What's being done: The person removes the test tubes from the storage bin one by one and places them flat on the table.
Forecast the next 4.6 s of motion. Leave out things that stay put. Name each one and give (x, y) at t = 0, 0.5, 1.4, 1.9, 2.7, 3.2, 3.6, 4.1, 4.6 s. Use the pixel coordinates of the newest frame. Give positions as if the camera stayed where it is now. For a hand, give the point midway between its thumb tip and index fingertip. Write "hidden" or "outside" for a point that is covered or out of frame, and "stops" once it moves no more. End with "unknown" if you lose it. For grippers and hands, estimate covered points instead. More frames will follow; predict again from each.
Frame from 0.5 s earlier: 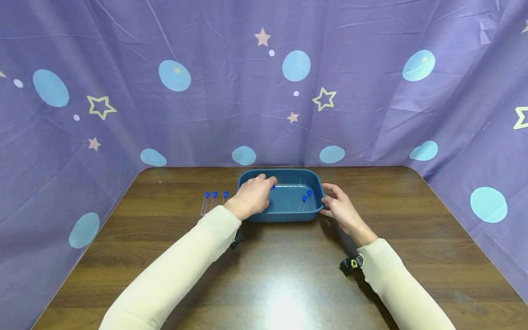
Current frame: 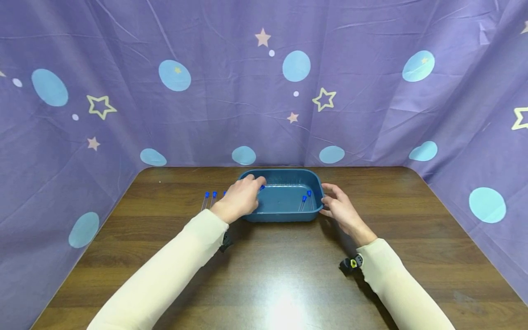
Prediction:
clear test tube with blue cap: (261, 189) (253, 187) (229, 191) (222, 194) (209, 198) (205, 198) (201, 199) (198, 203) (198, 204)
left hand: (255, 189) (246, 186) (224, 191) (218, 193) (205, 195) (201, 195) (197, 196) stops

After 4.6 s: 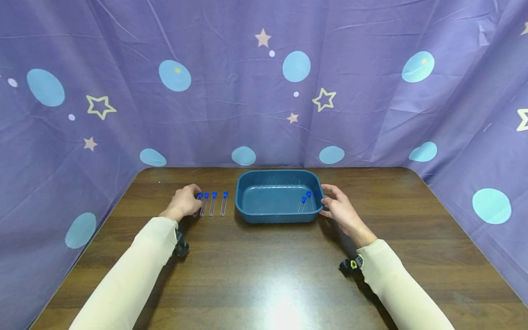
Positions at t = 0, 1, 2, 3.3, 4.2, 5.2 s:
left hand: (194, 197) (191, 196) (193, 196) (223, 192) (250, 190) (273, 194)

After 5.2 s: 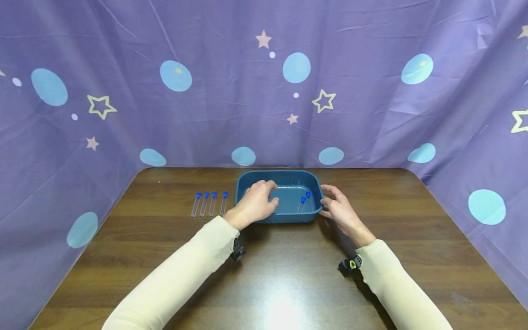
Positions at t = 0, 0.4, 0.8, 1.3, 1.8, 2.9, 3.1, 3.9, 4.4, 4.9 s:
left hand: (273, 194) (279, 195) (286, 195) (291, 195) (295, 197) (299, 200) (297, 200) stops

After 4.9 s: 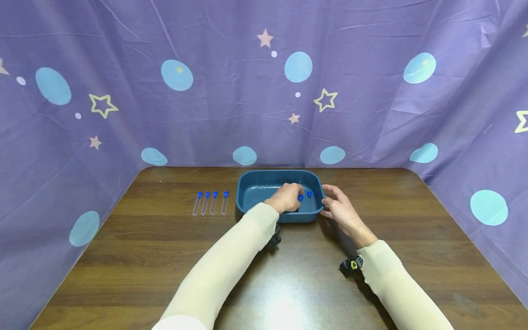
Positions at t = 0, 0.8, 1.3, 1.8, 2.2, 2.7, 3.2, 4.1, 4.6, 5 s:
clear test tube with blue cap: (299, 202) (294, 197) (286, 193) (278, 191) (272, 190) (266, 190) (259, 190) (248, 190) (239, 192) (232, 194)
left hand: (295, 198) (289, 194) (282, 191) (275, 190) (269, 189) (262, 189) (255, 189) (244, 189) (235, 190) (228, 192)

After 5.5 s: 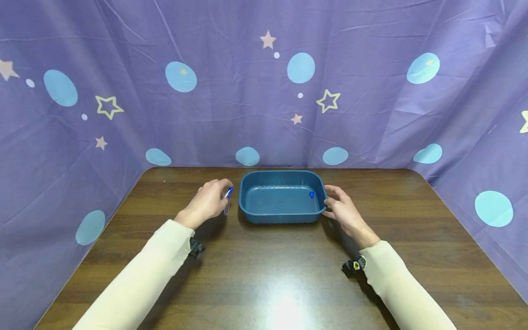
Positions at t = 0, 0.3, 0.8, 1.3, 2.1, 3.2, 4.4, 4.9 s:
clear test tube with blue cap: (227, 194) (222, 195) (215, 198) (209, 199) (201, 200) (195, 204) stops
left hand: (223, 193) (218, 194) (210, 196) (205, 198) (198, 199) (192, 196) stops

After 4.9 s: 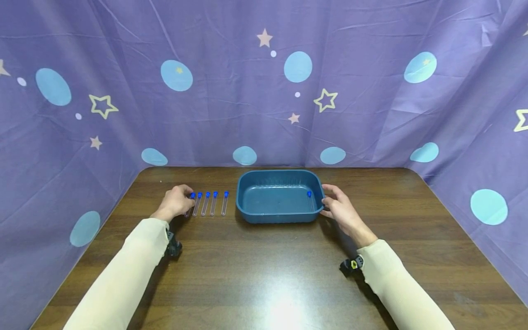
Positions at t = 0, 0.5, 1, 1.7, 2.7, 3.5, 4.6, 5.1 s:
left hand: (186, 197) (185, 196) (183, 198) (181, 198) (203, 194) (228, 192) (258, 191) (267, 193)

